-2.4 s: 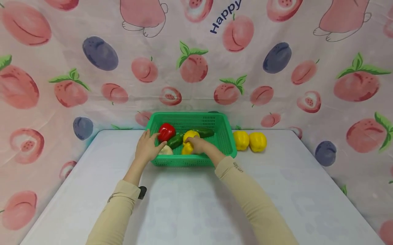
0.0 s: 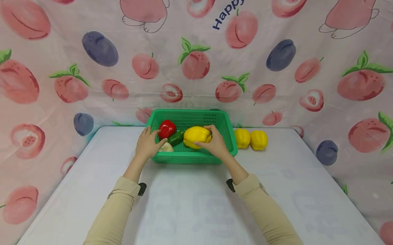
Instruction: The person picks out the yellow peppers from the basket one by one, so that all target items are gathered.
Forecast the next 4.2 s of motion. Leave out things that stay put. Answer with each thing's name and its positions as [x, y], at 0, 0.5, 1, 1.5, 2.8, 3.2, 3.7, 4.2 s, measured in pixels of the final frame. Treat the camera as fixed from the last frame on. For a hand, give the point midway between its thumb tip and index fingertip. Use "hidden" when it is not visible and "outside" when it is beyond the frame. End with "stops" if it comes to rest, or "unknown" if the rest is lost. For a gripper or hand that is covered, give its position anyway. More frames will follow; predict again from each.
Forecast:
yellow bell pepper: [198, 137] [200, 138] [205, 138] [211, 139] [230, 139] [235, 138] [244, 137] [249, 137]
right hand: [200, 135] [203, 135] [209, 137] [213, 137] [232, 136] [237, 135] [245, 135] [249, 134]

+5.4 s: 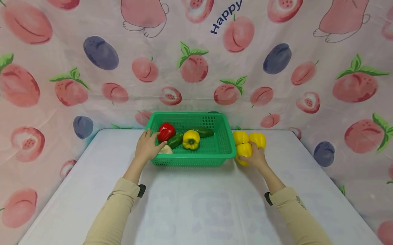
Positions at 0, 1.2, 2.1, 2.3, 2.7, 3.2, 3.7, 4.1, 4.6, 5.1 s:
right hand: [246, 150] [241, 151] [242, 150] [242, 149] [245, 145] [244, 139] [238, 134] [231, 131] [223, 128] [211, 126]

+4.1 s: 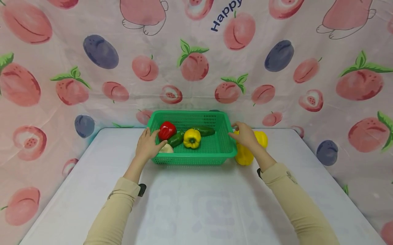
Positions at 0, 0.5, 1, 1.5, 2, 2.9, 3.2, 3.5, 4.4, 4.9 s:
right hand: [232, 130] [224, 126] [212, 125] [200, 126] [194, 126] [193, 134] stops

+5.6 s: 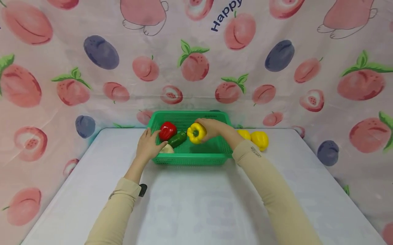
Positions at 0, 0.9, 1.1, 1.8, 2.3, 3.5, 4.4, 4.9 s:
yellow bell pepper: [196, 133] [207, 130] [210, 132] [225, 134] [241, 136] [263, 146] [266, 151] [263, 154]
right hand: [198, 133] [208, 129] [210, 130] [224, 130] [241, 131] [264, 140] [267, 143] [264, 146]

